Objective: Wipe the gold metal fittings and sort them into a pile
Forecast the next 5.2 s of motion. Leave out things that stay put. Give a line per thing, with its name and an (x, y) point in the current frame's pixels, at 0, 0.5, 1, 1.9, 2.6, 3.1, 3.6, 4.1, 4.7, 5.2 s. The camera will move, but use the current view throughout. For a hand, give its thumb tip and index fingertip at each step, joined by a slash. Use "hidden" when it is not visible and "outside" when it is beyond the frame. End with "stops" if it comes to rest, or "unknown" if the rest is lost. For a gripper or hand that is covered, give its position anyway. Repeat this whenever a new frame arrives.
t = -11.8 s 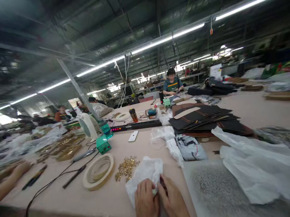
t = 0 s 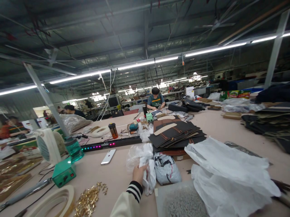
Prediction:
white tissue wrapper: hidden (133, 195) (135, 205) outside outside outside outside outside outside outside

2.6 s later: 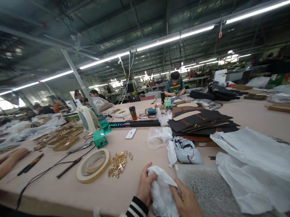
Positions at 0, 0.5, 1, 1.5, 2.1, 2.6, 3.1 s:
white tissue wrapper: (162, 192) (158, 185) (158, 181) (157, 187) (160, 188) (155, 187) (153, 187)
left hand: (157, 174)/(152, 163) (151, 169)/(149, 157) (152, 181)/(154, 173) (144, 206)/(146, 203) (149, 196)/(155, 180) (139, 202)/(138, 170) (125, 186)/(136, 172)

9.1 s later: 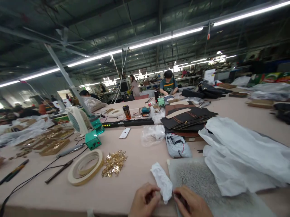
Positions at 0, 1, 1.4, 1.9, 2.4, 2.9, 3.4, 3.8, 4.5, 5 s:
white tissue wrapper: (162, 181) (146, 182) (149, 179) (146, 181) (156, 191) (159, 189) (152, 191) (150, 182) (158, 176) (148, 184)
left hand: (160, 197)/(162, 194) (136, 181)/(139, 176) (146, 181)/(148, 181) (138, 171)/(139, 179) (157, 183)/(154, 191) (154, 197)/(145, 172) (145, 170)/(146, 172) (143, 152)/(140, 161) (152, 194)/(152, 193) (123, 207)/(121, 212)

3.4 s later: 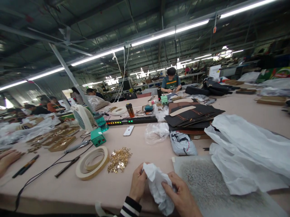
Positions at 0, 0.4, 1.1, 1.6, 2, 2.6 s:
white tissue wrapper: (159, 187) (156, 179) (163, 173) (154, 180) (159, 178) (157, 174)
batch of gold metal fittings: hidden hidden hidden (150, 177) (151, 173) (146, 165)
left hand: (150, 166)/(152, 168) (148, 149)/(146, 158) (158, 190)/(158, 189) (130, 202)/(128, 207) (154, 190)/(157, 175) (144, 178)/(145, 159)
right hand: (163, 182)/(163, 190) (162, 180)/(167, 190) (168, 177)/(171, 162) (169, 177)/(171, 161) (169, 178)/(169, 160) (171, 173)/(176, 160)

